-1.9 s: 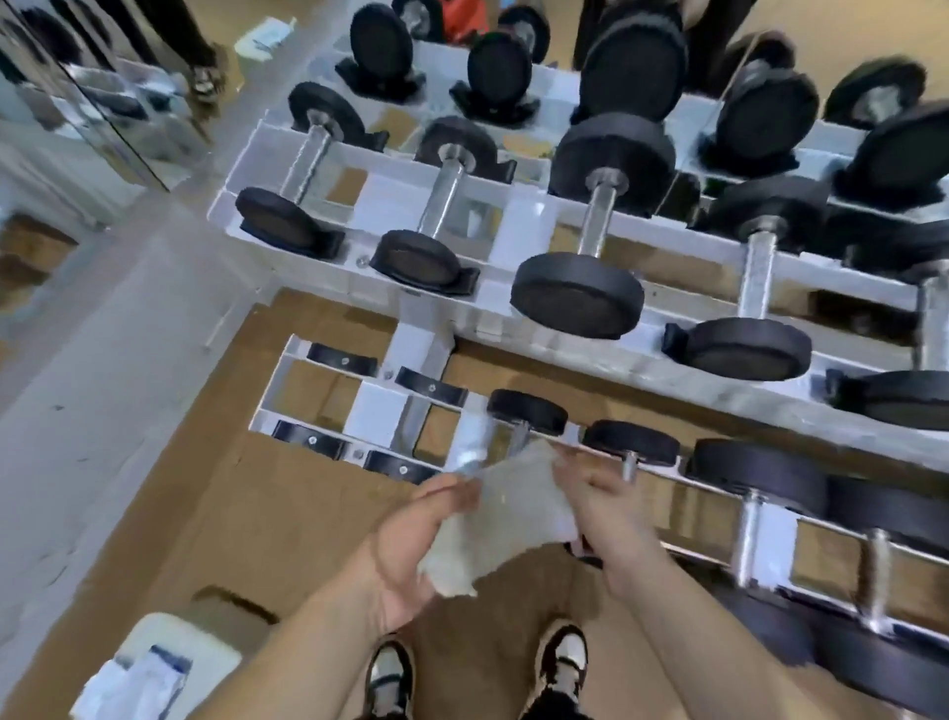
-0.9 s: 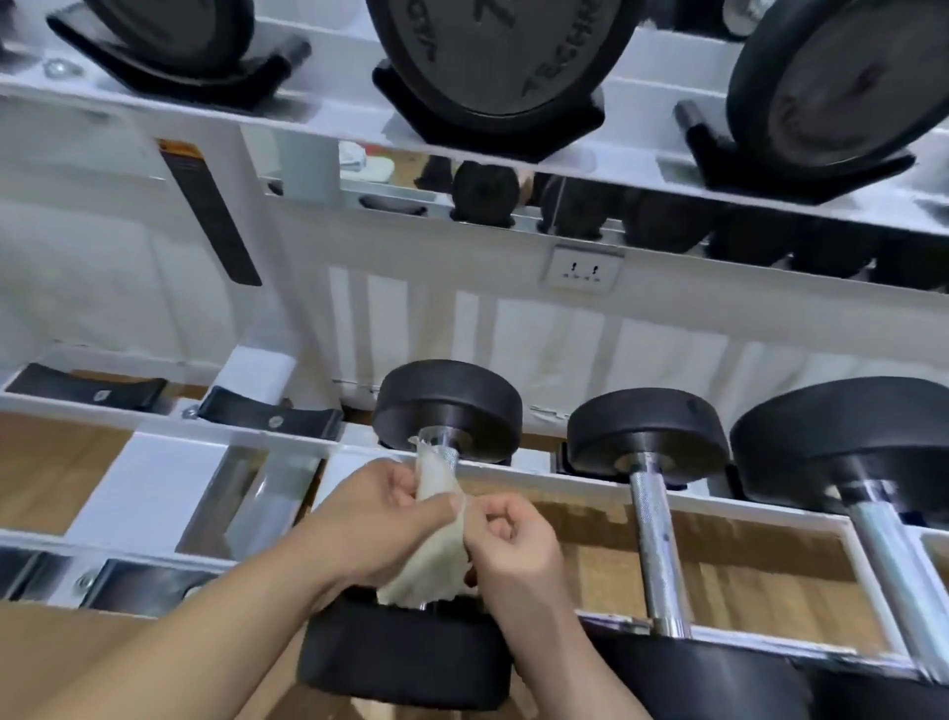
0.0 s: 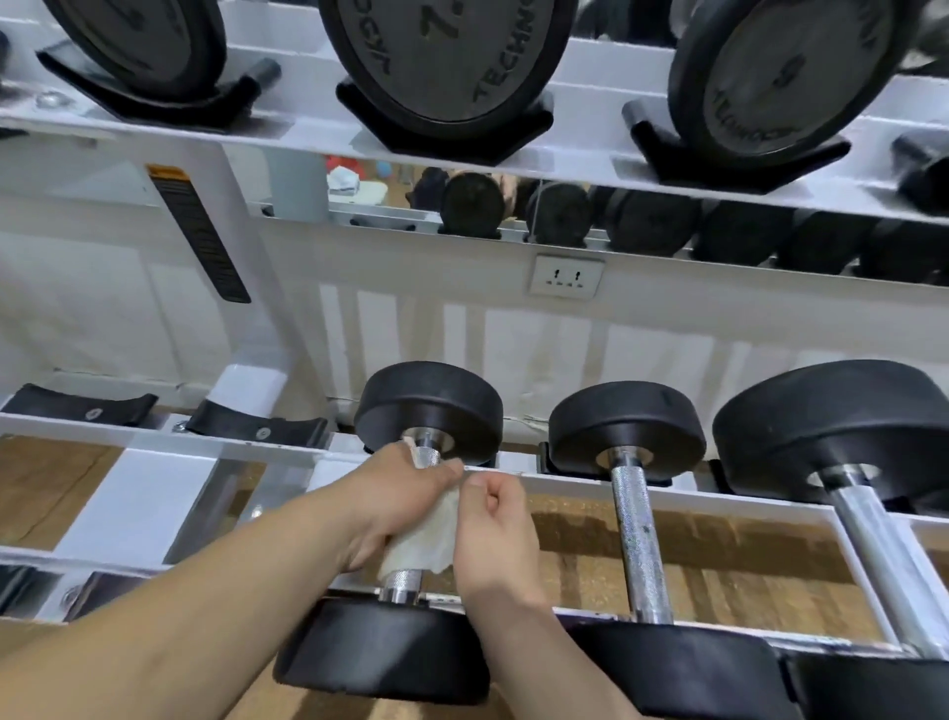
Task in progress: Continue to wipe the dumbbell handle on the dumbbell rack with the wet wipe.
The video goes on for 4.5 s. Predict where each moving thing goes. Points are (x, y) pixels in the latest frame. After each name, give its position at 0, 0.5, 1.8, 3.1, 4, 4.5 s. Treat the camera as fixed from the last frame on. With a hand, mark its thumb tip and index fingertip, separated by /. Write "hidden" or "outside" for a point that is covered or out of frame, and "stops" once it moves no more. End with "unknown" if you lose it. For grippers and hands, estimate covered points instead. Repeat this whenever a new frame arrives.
soiled off-white wet wipe: (426, 527) (433, 545) (458, 504) (444, 504) (474, 491) hidden
left hand: (466, 473)/(455, 480) (467, 493)/(475, 498) (457, 482)/(446, 519) (414, 460)/(385, 428) (400, 532)/(390, 462) (396, 522)/(376, 448)
right hand: (475, 476)/(461, 483) (484, 475)/(464, 485) (495, 467)/(469, 477) (493, 471)/(476, 458) (510, 466)/(509, 449) (431, 445)/(412, 447)

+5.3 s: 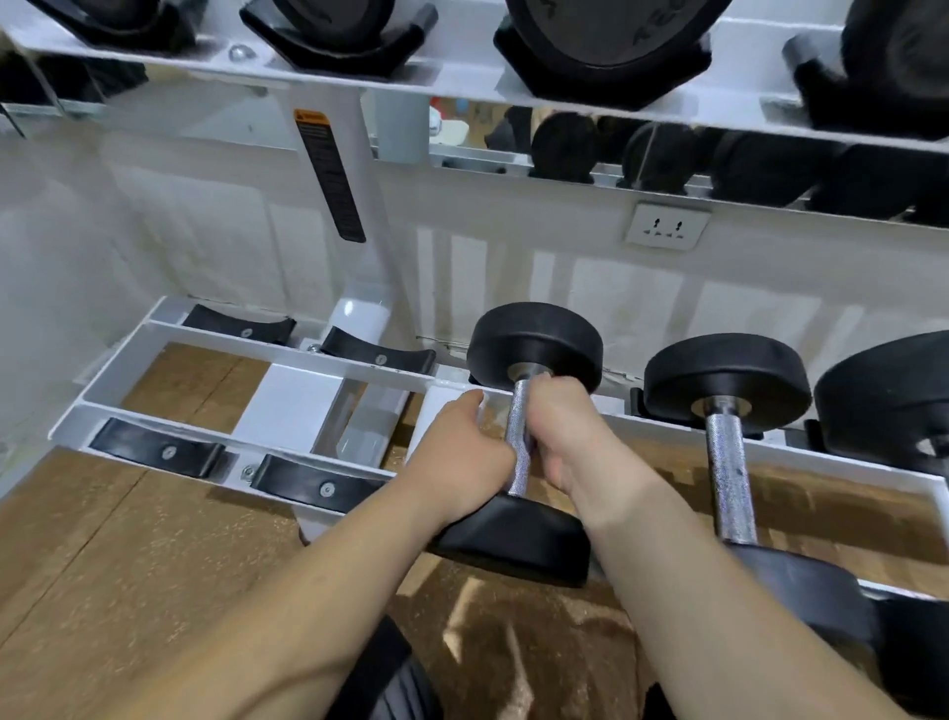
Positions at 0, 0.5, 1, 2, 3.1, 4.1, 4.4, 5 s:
soiled off-white wet wipe: hidden (600, 447) (709, 452) (737, 434) (740, 472) (783, 484) (772, 509) (693, 480)
left hand: (494, 445)/(507, 405) (576, 450)/(600, 381) (717, 412)/(698, 412) (771, 458)/(737, 458) (785, 522)/(675, 405) (763, 483)/(776, 491) (738, 514)/(767, 518) (700, 478)/(724, 481)
right hand: (529, 390)/(509, 392) (632, 405)/(585, 417) (831, 462)/(834, 510) (826, 504)/(799, 484) (820, 513)/(790, 477) (829, 511)/(816, 468) (826, 512)/(810, 472) (784, 479)/(776, 467)

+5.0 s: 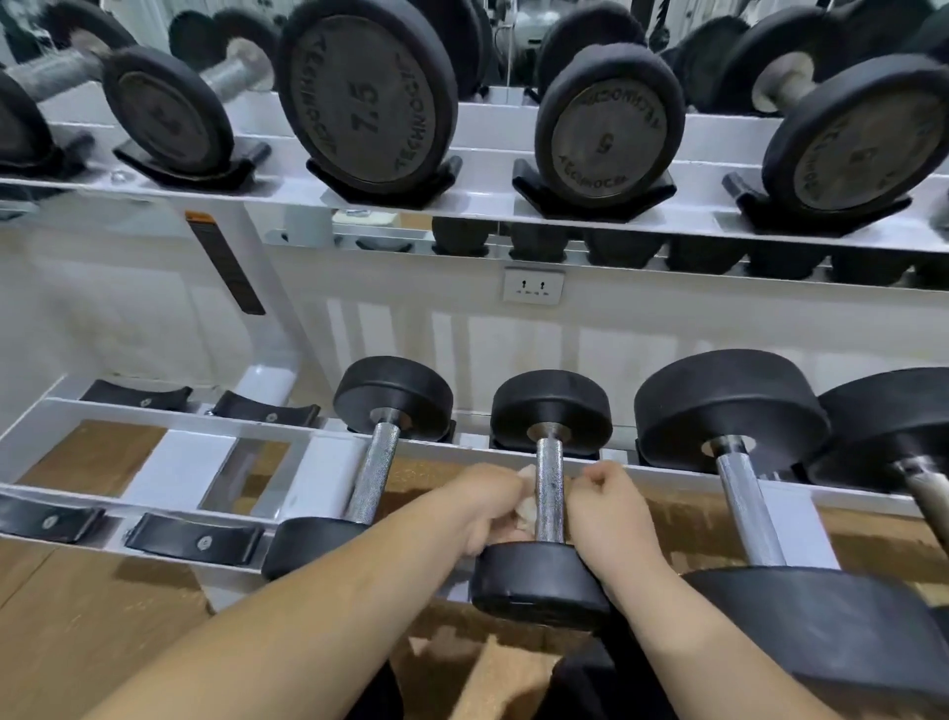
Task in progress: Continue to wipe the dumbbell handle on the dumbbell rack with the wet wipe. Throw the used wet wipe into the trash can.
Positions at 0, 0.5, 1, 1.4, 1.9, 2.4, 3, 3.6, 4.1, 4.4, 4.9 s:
soiled off-white wet wipe: (526, 497) (530, 499) (528, 500) (591, 416) hidden hidden hidden (542, 482) hidden hidden hidden
left hand: (531, 495)/(551, 495) (544, 491)/(564, 499) (533, 509)/(551, 513) (564, 437)/(581, 432) (535, 510)/(540, 524) (540, 512)/(556, 526) (542, 456)/(573, 450) (534, 467)/(551, 449) outside unknown
right hand: (569, 483)/(572, 476) (588, 488)/(593, 452) (584, 492)/(587, 458) (626, 458)/(607, 462) (630, 461)/(617, 464) (632, 462)/(616, 465) (627, 461)/(609, 469) (617, 476)/(609, 484) outside unknown

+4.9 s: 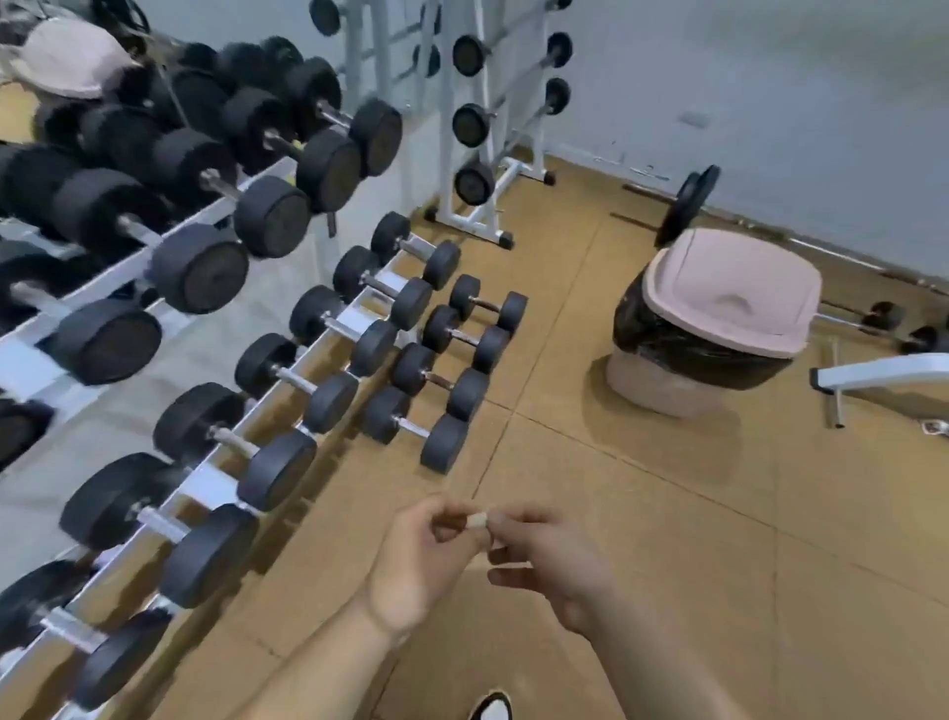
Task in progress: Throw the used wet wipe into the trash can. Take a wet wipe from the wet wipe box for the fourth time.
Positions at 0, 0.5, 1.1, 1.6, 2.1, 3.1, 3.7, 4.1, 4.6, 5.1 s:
soiled off-white wet wipe: (479, 526) (652, 344) (782, 239) (760, 288) (752, 295) hidden hidden hidden hidden hidden
pink trash can swing lid: (738, 285) (738, 285) (738, 285) (754, 281) (756, 270) hidden hidden hidden hidden hidden
left hand: (486, 537)/(484, 520) (644, 339)/(648, 333) (745, 240)/(747, 239) (746, 265)/(735, 265) (744, 272)/(738, 276) (631, 385)/(637, 386) outside outside outside outside
right hand: (485, 521)/(482, 527) (654, 342)/(647, 351) (783, 240)/(787, 242) (770, 288)/(765, 290) (764, 293)/(751, 298) (608, 344)/(610, 359) outside outside outside outside

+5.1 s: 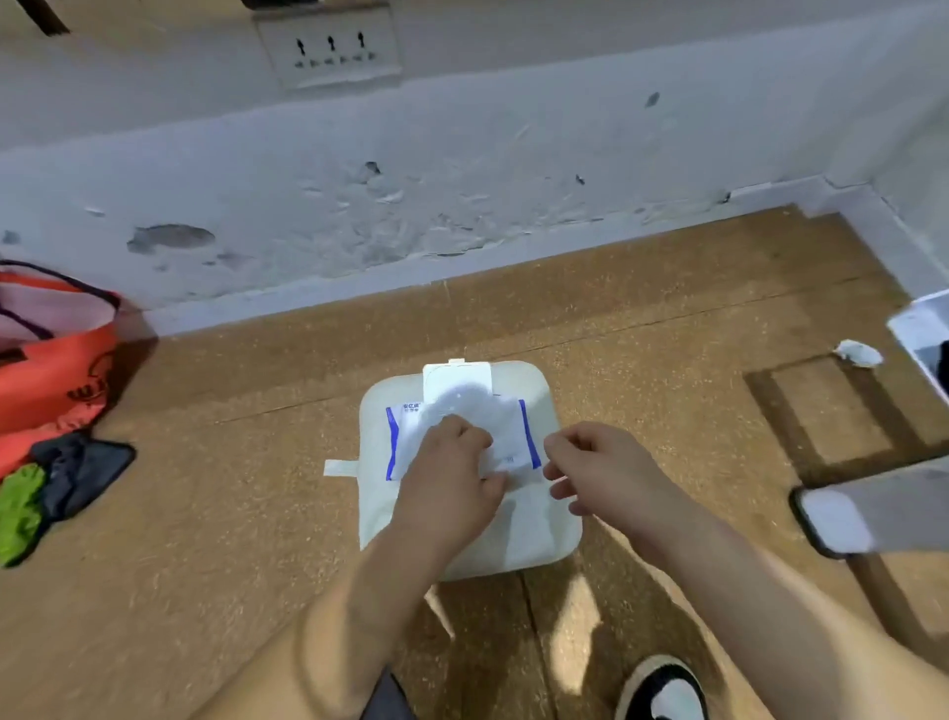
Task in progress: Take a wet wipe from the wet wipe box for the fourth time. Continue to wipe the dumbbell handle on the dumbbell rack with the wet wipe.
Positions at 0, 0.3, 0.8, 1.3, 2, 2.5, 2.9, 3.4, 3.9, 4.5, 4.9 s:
clean white wet wipe: (477, 432) (499, 452) (494, 423) (496, 416) (497, 444) (619, 478) hidden hidden hidden hidden hidden
left hand: (503, 470)/(491, 441) (487, 445)/(489, 456) (480, 402)/(486, 394) (465, 415)/(460, 370) (465, 392)/(486, 401) (710, 413)/(616, 389) unknown
right hand: (550, 438)/(543, 459) (524, 445)/(525, 459) (483, 422)/(494, 437) (518, 374)/(512, 381) (481, 402)/(466, 408) (653, 382)/(648, 385) unknown

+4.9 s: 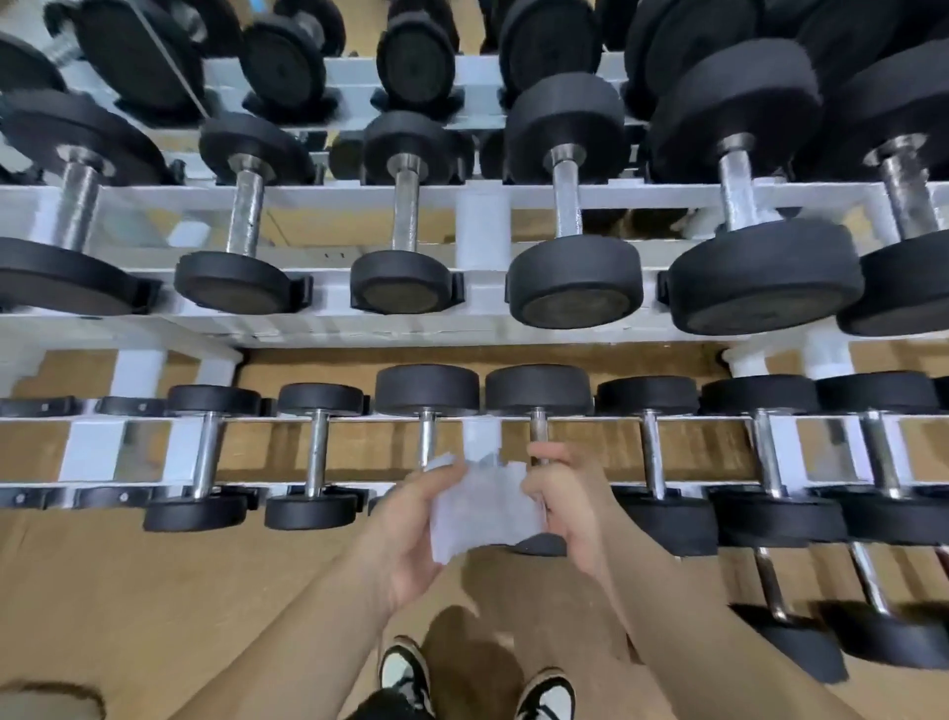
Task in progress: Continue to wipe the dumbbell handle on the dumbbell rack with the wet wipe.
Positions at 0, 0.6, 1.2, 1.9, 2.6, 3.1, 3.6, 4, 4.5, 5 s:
clean white wet wipe: (483, 508) (415, 432) (429, 456) (431, 471) (433, 440) (433, 442) (432, 442) (432, 468) (427, 474) (428, 454)
left hand: (465, 469)/(484, 473) (431, 436)/(417, 446) (435, 443)/(415, 441) (442, 468)/(442, 470) (449, 427)/(443, 426) (449, 431)/(446, 429) (449, 434)/(449, 431) (447, 463)/(458, 464) (439, 479)/(435, 477) (439, 449)/(439, 441)
right hand: (529, 495)/(523, 454) (441, 418)/(456, 433) (434, 407)/(456, 440) (437, 413)/(457, 441) (444, 414)/(450, 442) (443, 418)/(450, 442) (442, 416)/(448, 440) (442, 419)/(457, 447) (443, 419)/(456, 446) (446, 412)/(453, 445)

